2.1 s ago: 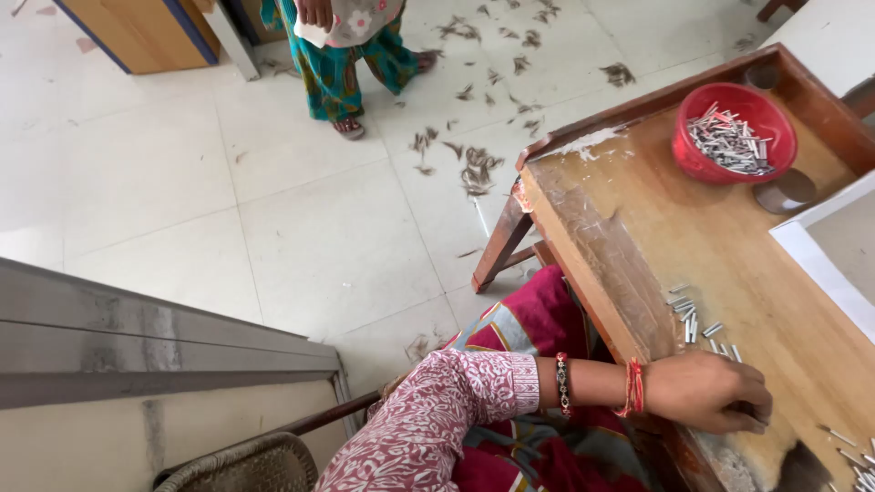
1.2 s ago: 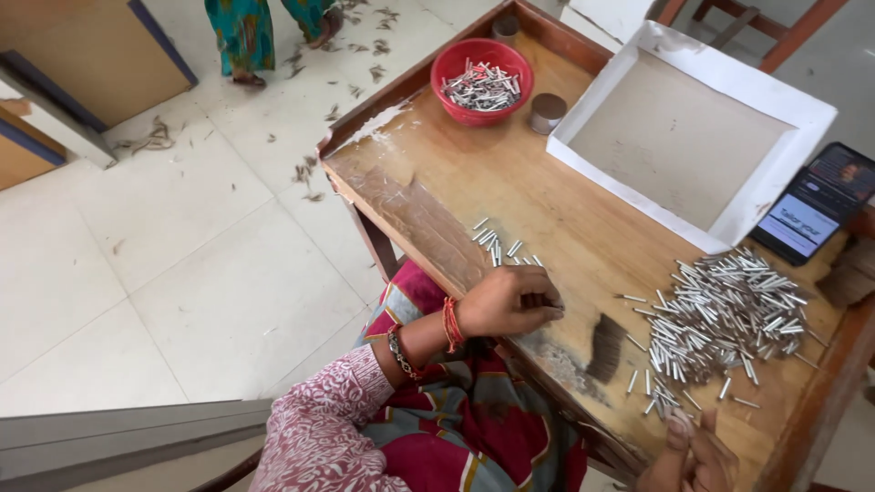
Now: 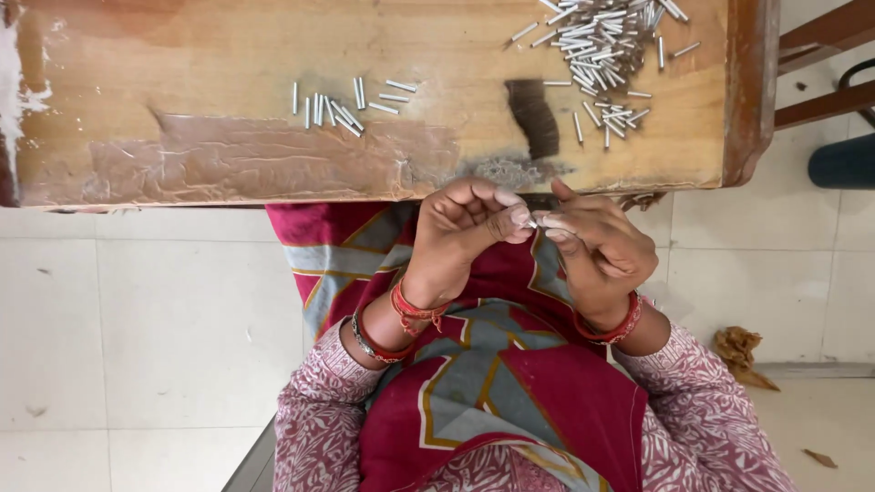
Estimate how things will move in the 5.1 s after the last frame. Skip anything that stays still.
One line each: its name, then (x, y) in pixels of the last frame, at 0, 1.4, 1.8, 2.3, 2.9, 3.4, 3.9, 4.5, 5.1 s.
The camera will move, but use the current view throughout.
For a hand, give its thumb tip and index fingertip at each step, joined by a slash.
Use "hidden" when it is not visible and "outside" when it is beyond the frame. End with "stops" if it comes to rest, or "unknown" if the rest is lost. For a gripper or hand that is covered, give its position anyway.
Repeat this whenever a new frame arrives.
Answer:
flat bundle of brown bristles: (533, 118) (533, 118) (533, 118) (533, 118) (533, 118) (533, 118) (533, 118) (537, 160) (536, 166)
left hand: (512, 214)/(509, 201) (494, 217)/(489, 207) (503, 217)/(504, 213) (515, 223)/(513, 214) (511, 218)/(517, 218) (515, 219)/(518, 219) (515, 223)/(515, 217) (527, 158)/(527, 129) (532, 187)/(553, 112)
right hand: (554, 228)/(552, 216) (525, 235)/(517, 223) (531, 230)/(527, 221) (542, 240)/(537, 213) (541, 234)/(536, 215) (543, 233)/(535, 216) (547, 232)/(537, 218) (586, 216)/(549, 205) (550, 220)/(549, 209)

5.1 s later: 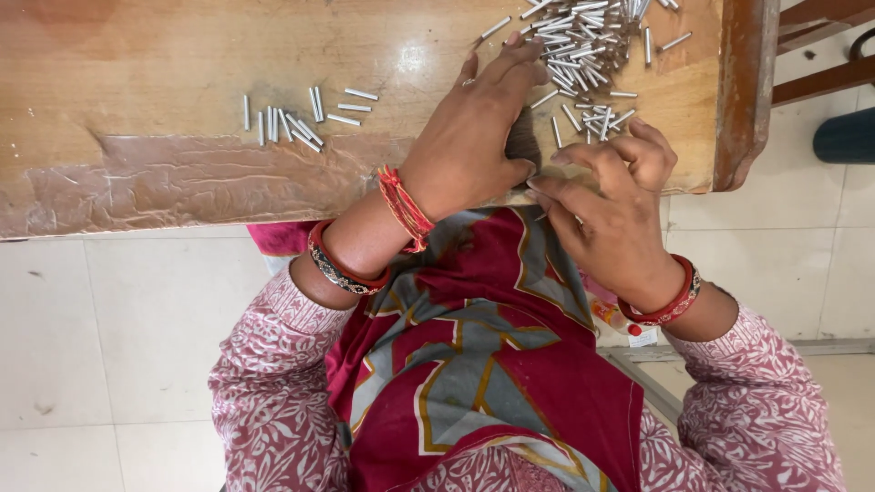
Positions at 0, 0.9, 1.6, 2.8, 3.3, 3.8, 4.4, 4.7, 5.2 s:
flat bundle of brown bristles: (524, 139) (513, 128) (522, 142) (509, 119) stops
small silver metal tube: (343, 119) (343, 119) (343, 119) (343, 119) (343, 119) (355, 128) (525, 252) (530, 257) (520, 240)
left hand: (522, 161)/(544, 74) (516, 153)/(524, 74) (517, 160)/(535, 72) (508, 228)/(501, 221) (511, 241)/(514, 240) (345, 124)/(345, 119) (509, 234)/(511, 228) (511, 241)/(512, 232) (504, 229)/(501, 219)
right hand: (544, 198)/(541, 187) (541, 193)/(536, 177) (544, 206)/(539, 196) (533, 235)/(528, 221) (542, 245)/(525, 229) (555, 234)/(539, 221) (543, 249)/(546, 240) (541, 255)/(547, 244) (536, 244)/(530, 227)

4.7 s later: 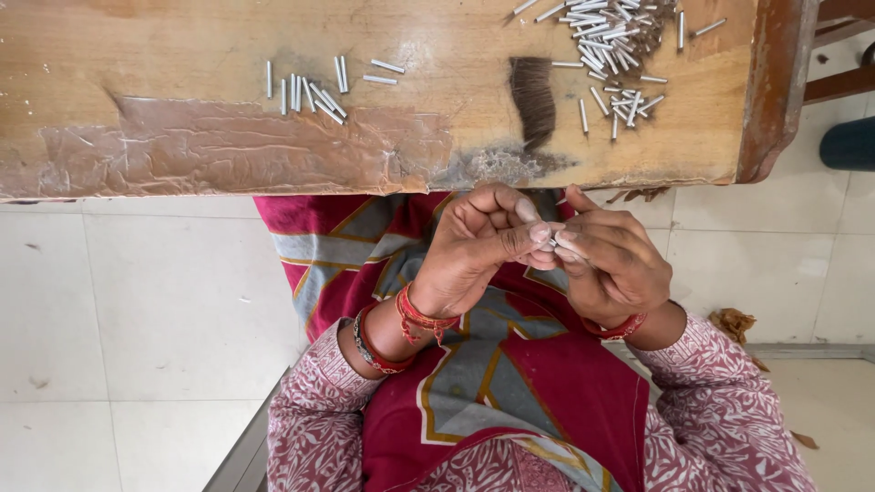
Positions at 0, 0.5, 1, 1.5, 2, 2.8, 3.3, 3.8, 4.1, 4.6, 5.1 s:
flat bundle of brown bristles: (533, 100) (533, 100) (533, 100) (533, 100) (528, 107) (544, 117) (555, 141) (553, 128) (551, 126) (541, 137) (540, 127)
small silver metal tube: (551, 242) (541, 224) (545, 228) (543, 234) hidden hidden hidden hidden hidden hidden hidden
left hand: (529, 228)/(530, 219) (522, 216)/(518, 206) (526, 227)/(525, 214) (526, 229)/(522, 218) (500, 120)/(485, 48) (536, 130)/(514, 49) (555, 120)/(549, 87) (525, 161)/(507, 72) (528, 228)/(515, 133) (531, 141)/(550, 88) (543, 153)/(566, 51)
right hand: (559, 243)/(566, 232) (555, 232)/(550, 213) (550, 233)/(550, 200) (560, 238)/(550, 218) (557, 147)/(580, 46) (590, 109)/(589, 77) (609, 102)/(592, 77) (645, 161)/(602, 42) (669, 217)/(622, 87) (600, 194)/(561, 182) (571, 190)/(566, 174)

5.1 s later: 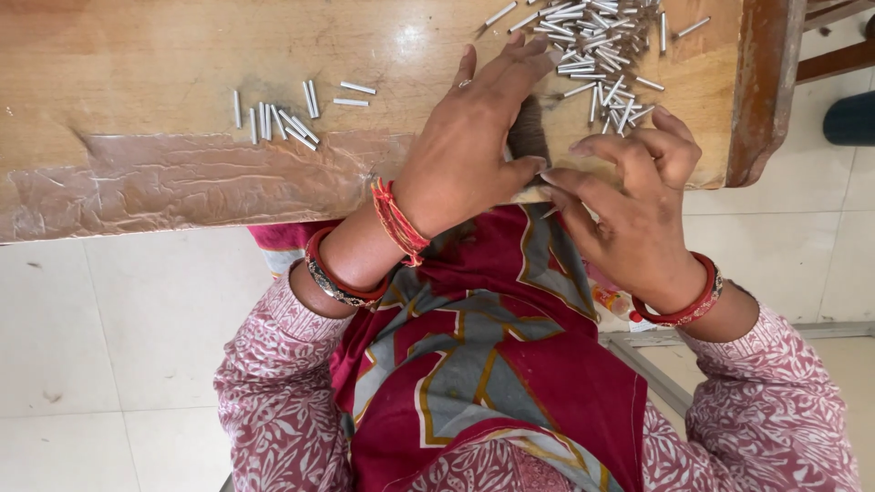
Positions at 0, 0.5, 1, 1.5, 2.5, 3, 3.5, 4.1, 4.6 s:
flat bundle of brown bristles: (528, 131) (532, 132) (516, 101) stops
small silver metal tube: (351, 101) (351, 101) (351, 101) (351, 101) (457, 169) (517, 207) (551, 246) (542, 225) (544, 231)
left hand: (531, 158)/(550, 55) (533, 157)/(545, 55) (510, 151)/(495, 82) (521, 224)/(516, 206) (403, 132)/(399, 127) (509, 215)/(520, 189) (528, 230)/(527, 221) (518, 218)/(510, 204) (521, 228)/(514, 212)
right hand: (562, 194)/(555, 178) (557, 198)/(553, 192) (556, 204)/(544, 190) (549, 228)/(549, 208) (577, 226)/(559, 211) (568, 231)/(559, 221) (569, 251)/(568, 237) (551, 230)/(548, 211) (547, 242)/(558, 201)

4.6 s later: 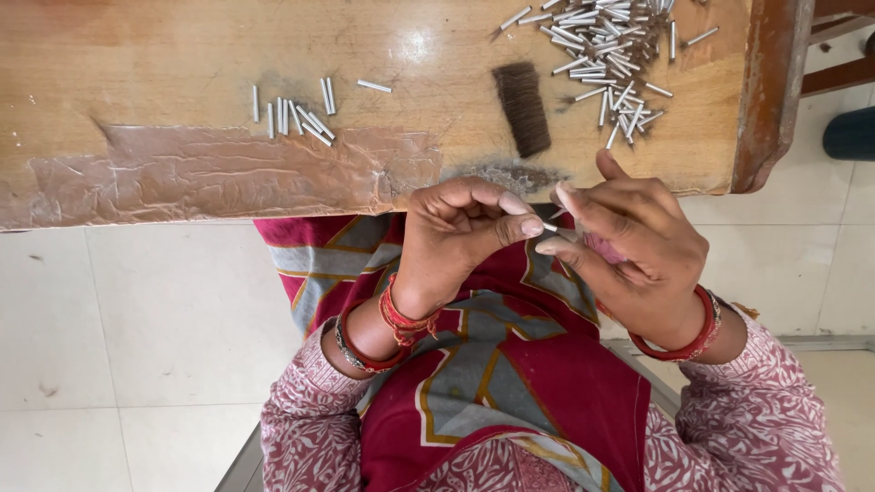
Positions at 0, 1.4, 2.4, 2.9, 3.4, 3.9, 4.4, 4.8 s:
small silver metal tube: (375, 86) (375, 86) (375, 86) (375, 86) (375, 86) (375, 86) (502, 162) (557, 239)
left hand: (525, 225)/(518, 209) (529, 147)/(545, 77) (528, 137)/(525, 71) (516, 212)/(508, 194) (536, 227)/(529, 226) (453, 154)/(458, 148) (482, 170)/(495, 138) (532, 223)/(535, 210)
right hand: (550, 239)/(562, 197) (578, 182)/(552, 177) (556, 204)/(550, 186) (545, 216)/(545, 203) (547, 238)/(552, 208) (575, 221)/(559, 207) (570, 219)/(562, 208) (572, 238)/(572, 228)

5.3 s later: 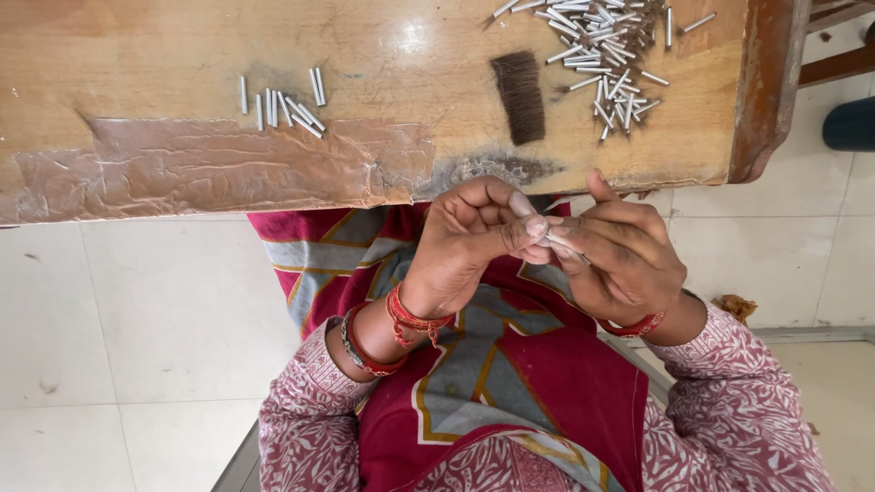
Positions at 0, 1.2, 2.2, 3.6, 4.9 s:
flat bundle of brown bristles: (520, 97) (520, 97) (520, 97) (533, 140) (523, 113)
small silver metal tube: (554, 238) (545, 225) (537, 228) (574, 129) (574, 129)
left hand: (525, 223)/(525, 211) (527, 226)/(520, 212) (525, 218)/(521, 214) (535, 157)/(546, 101) (501, 185)/(489, 158)
right hand: (557, 238)/(560, 226) (560, 234)/(556, 213) (554, 236)/(546, 221) (572, 196)/(558, 188) (552, 212)/(549, 198)

